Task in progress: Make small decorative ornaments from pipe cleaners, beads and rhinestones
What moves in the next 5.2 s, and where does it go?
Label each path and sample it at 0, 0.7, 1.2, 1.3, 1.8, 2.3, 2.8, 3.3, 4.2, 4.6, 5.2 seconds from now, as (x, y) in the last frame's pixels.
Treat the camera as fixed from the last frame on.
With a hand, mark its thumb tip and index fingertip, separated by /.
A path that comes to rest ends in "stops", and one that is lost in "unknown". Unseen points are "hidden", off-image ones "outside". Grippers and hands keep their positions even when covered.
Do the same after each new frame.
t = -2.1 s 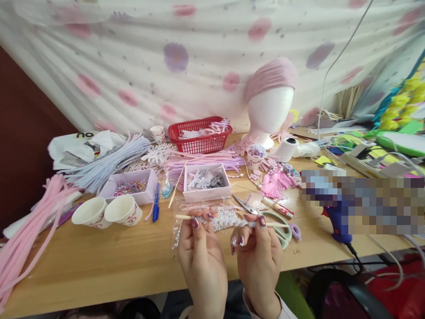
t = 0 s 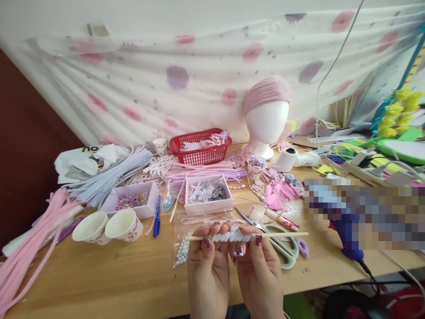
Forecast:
wooden stick: (247, 237) (244, 238) (262, 247) (261, 244) (244, 239) (247, 244) (250, 243) (258, 252) (248, 245) (240, 242) (255, 254)
coiled pale blue pipe cleaner: (230, 237) (236, 238) (233, 241) (234, 240) (235, 241) (241, 245) (231, 239) (238, 248) (234, 243) stops
left hand: (211, 238)/(206, 231) (226, 235)/(212, 210) (218, 230)/(222, 234) (220, 233)/(223, 234) (225, 239)/(228, 241) (232, 244)/(235, 245) (215, 230)/(215, 238) (227, 242)/(227, 242) (217, 236)/(216, 239) (221, 241)/(223, 242) (222, 232)/(222, 234)
right hand: (256, 235)/(242, 231) (244, 237)/(233, 229) (242, 244)/(236, 236) (243, 242)/(238, 234) (244, 236)/(237, 244) (247, 227)/(257, 267) (234, 249)/(236, 240) (247, 241)/(251, 276) (240, 249)/(241, 232) (249, 240)/(243, 238) (244, 252)/(241, 246)

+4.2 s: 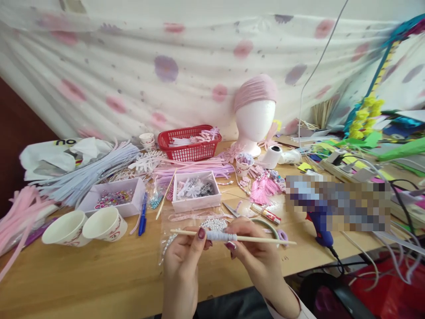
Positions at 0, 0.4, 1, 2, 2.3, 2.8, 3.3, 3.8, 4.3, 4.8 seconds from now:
wooden stick: (234, 237) (226, 235) (239, 246) (223, 239) (225, 243) (217, 246) (212, 254) (210, 246) (210, 268) (205, 252)
coiled pale blue pipe cleaner: (220, 237) (219, 236) (221, 238) (212, 236) (214, 238) (206, 238) (204, 244) (200, 238) (200, 243) (199, 248)
left hand: (204, 230)/(203, 233) (208, 235)/(210, 236) (209, 226)/(209, 228) (198, 229)/(197, 223) (201, 229)/(206, 228) (195, 225)/(201, 225) (194, 224)/(199, 232) (184, 214)/(191, 231) (191, 220)/(175, 248) (180, 210)/(167, 237)
right hand: (226, 242)/(227, 226) (234, 233)/(229, 231) (230, 244)/(227, 238) (225, 241)/(219, 242) (225, 243)/(223, 258) (217, 240)/(219, 264) (209, 248)/(218, 268) (211, 242)/(217, 263) (206, 265)/(217, 283) (209, 254)/(205, 263)

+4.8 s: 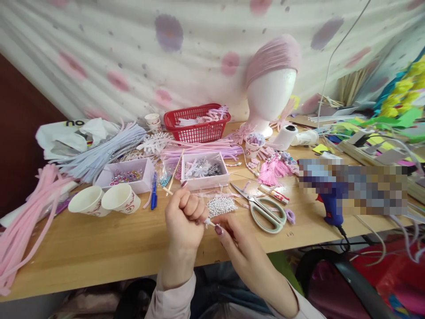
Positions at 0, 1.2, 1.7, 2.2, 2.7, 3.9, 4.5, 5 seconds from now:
wooden stick: (213, 225) (220, 223) (215, 227) (215, 226) (219, 241) (223, 237) (224, 224) (217, 226)
coiled pale blue pipe cleaner: (208, 222) (211, 217) (206, 220) (206, 219) hidden hidden (210, 203) (198, 201)
left hand: (189, 187)/(177, 211) (204, 208)/(206, 208) (200, 209)/(202, 214) (200, 209)/(201, 211) (198, 207)/(196, 233) (218, 197)/(209, 224) (212, 196)/(214, 196) (183, 191)/(201, 193)
right hand: (217, 226)/(213, 234) (220, 222)/(215, 229) (216, 226)/(215, 235) (216, 225)/(215, 235) (218, 239)/(225, 257) (225, 238)/(230, 250) (224, 227)/(221, 239) (217, 229)/(230, 258)

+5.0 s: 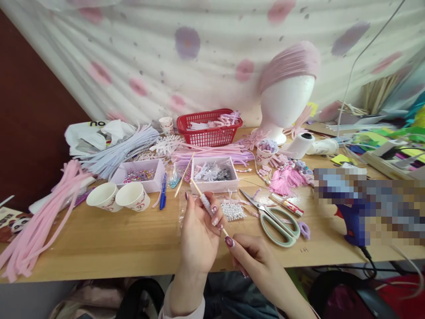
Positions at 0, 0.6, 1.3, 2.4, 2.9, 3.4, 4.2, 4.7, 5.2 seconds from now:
wooden stick: (225, 233) (222, 252) (263, 197) hidden hidden hidden (262, 195) stops
coiled pale blue pipe cleaner: (207, 206) (176, 202) (189, 200) hidden hidden hidden (195, 206) (202, 208) (210, 210)
long pale blue pipe cleaner: hidden hidden hidden hidden hidden (114, 124) (253, 253) (261, 240) (246, 234)
left hand: (192, 194)/(211, 197) (164, 187)/(170, 204) (183, 195)/(180, 186) (173, 218)/(187, 229) unknown
right hand: (226, 236)/(238, 269) (247, 288)/(283, 310) (281, 207)/(289, 216) (129, 146)/(127, 140) (127, 149)/(125, 144) (116, 112)/(110, 113) (263, 263)/(256, 266) (262, 242)/(256, 245) (247, 235)/(242, 240)

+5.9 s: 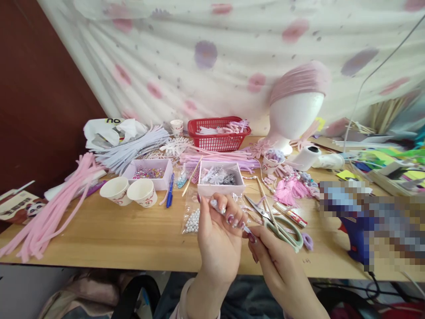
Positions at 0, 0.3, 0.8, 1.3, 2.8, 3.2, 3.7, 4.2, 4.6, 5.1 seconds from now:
coiled pale blue pipe cleaner: (222, 211) (222, 212) (218, 210) (221, 211) (253, 219) (258, 227) (250, 228) (241, 223) (254, 236) (258, 244)
long pale blue pipe cleaner: (248, 231) (247, 234) (244, 230) (244, 229) (258, 263) (295, 295) (297, 296) (245, 240) (236, 299) (212, 294)
left hand: (203, 194)/(222, 215) (205, 196)/(221, 221) (193, 191)/(210, 214) (205, 191)/(215, 213) (240, 227)/(250, 230) (254, 242)/(260, 257) (246, 232)/(246, 248) (244, 228)/(240, 239) (257, 242)/(256, 254) (251, 246)/(245, 251)
right hand: (253, 237)/(246, 248) (249, 238)/(247, 252) (249, 237)/(244, 248) (250, 235)/(248, 249) (255, 235)/(252, 235) (252, 244)/(262, 250) (247, 243)/(260, 250) (244, 241)/(249, 251) (255, 229)/(249, 234) (256, 249)/(247, 237)

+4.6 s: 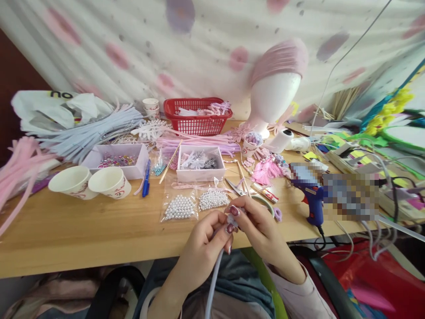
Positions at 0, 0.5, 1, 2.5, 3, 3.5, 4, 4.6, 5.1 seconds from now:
coiled pale blue pipe cleaner: (232, 215) (236, 222) (236, 221) hidden (234, 230) (237, 224) (243, 223) (245, 220) (235, 218)
long pale blue pipe cleaner: (215, 275) (192, 275) (216, 236) hidden (199, 255) (219, 230) (215, 246) (209, 273) (229, 226)
left hand: (235, 220)/(234, 232) (230, 225)/(224, 230) (224, 232)/(224, 242) (219, 232)/(219, 245) (232, 230)/(222, 232) (225, 228)/(223, 241) (232, 236)/(229, 250) (237, 232)/(235, 241) (225, 224)/(231, 226)
right hand: (234, 209)/(228, 214) (235, 227)/(226, 217) (232, 221)/(231, 226) (222, 216)/(231, 237) (235, 231)/(228, 229) (237, 211)/(235, 226) (235, 222)/(242, 237) (239, 219)/(245, 235) (232, 207)/(240, 228)

